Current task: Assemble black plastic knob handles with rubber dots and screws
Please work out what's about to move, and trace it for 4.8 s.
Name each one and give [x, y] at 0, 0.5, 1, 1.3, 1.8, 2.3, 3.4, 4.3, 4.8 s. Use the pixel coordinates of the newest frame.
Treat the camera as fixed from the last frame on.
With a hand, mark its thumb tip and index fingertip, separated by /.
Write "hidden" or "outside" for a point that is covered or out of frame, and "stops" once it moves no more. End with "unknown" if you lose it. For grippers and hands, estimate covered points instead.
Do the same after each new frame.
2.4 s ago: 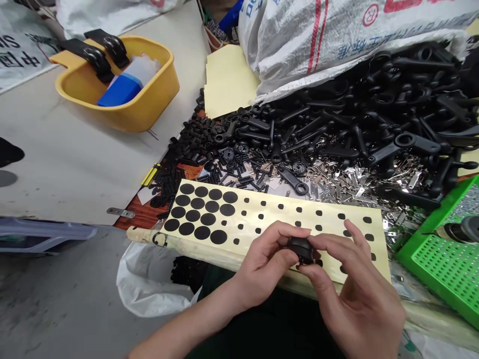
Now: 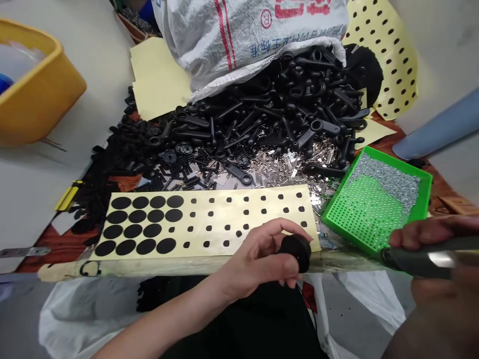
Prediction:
black plastic crank handle: [295, 252] [285, 263] [296, 240] [317, 245] [313, 236] [315, 239] [311, 237] [304, 233] [306, 235]
gray electric screwdriver: [462, 228] [477, 242] outside outside outside outside [451, 252] [416, 240] [413, 241]
left hand: [304, 266]/[308, 243] [297, 278]/[297, 258] [311, 246]/[310, 234] [331, 260]/[328, 242] [328, 242]/[321, 237] [329, 243]/[320, 237] [320, 243]/[318, 236] [315, 238]/[313, 234] [318, 241]/[314, 231]

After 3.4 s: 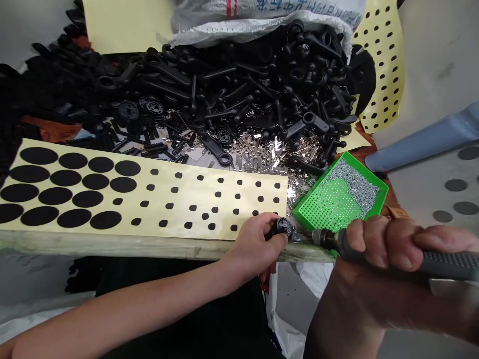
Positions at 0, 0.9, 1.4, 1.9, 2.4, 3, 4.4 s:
gray electric screwdriver: [415, 259] [388, 245] [388, 245] [380, 229] [468, 283] outside [454, 272]

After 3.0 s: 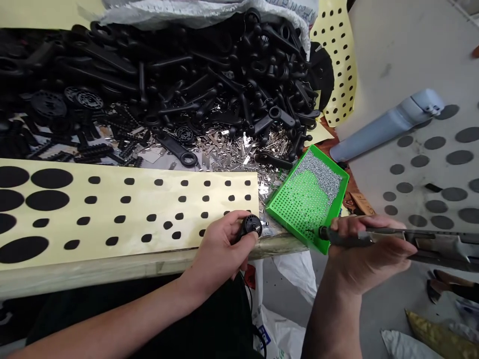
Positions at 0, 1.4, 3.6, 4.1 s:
black plastic crank handle: [249, 227] [252, 230] [191, 240] [105, 272]
gray electric screwdriver: [412, 242] [390, 251] [301, 176] hidden
left hand: [259, 234]/[256, 222] [258, 237]/[261, 227] [200, 264]/[202, 220] [117, 305]/[137, 252]
right hand: [414, 247]/[369, 226] outside/[392, 234] [241, 253]/[274, 216] [104, 278]/[108, 253]

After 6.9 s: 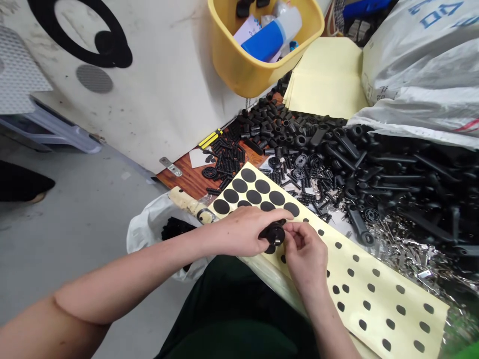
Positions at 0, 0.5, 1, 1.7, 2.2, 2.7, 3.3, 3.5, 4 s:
black plastic crank handle: [273, 233] [278, 226] [314, 246] stops
black adhesive rubber ring: [284, 222] [293, 227] [351, 255] [325, 247] [333, 250] [326, 248] [325, 248] stops
left hand: [264, 239]/[288, 224] [278, 242]/[295, 219] [323, 260]/[322, 235] [319, 257]/[323, 236] stops
right hand: [286, 232]/[283, 233] [301, 234]/[303, 235] [362, 266]/[379, 253] [334, 255]/[348, 242] [340, 257]/[357, 246] [335, 255]/[349, 245] stops

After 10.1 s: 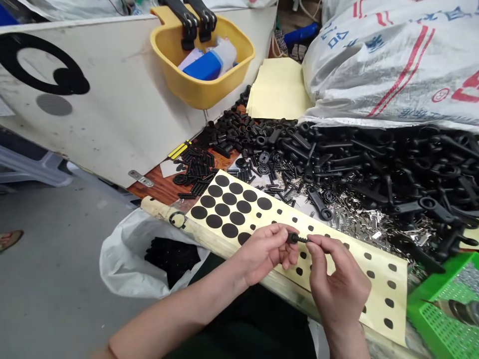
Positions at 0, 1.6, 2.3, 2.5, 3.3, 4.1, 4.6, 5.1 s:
black toothed plastic strip: [302, 240] hidden [292, 240] [292, 239] [295, 239] [290, 237] [266, 228] hidden
small black plastic sleeve: [292, 237] hidden [285, 236] [283, 236] [288, 236] [283, 234] [261, 226] [267, 224]
left hand: [291, 227]/[297, 234] [287, 231]/[285, 233] [293, 234]/[291, 235] [292, 237]/[291, 236] [293, 234]/[292, 233] [285, 237]/[287, 234] [260, 226]/[271, 226] [325, 244]/[317, 260]

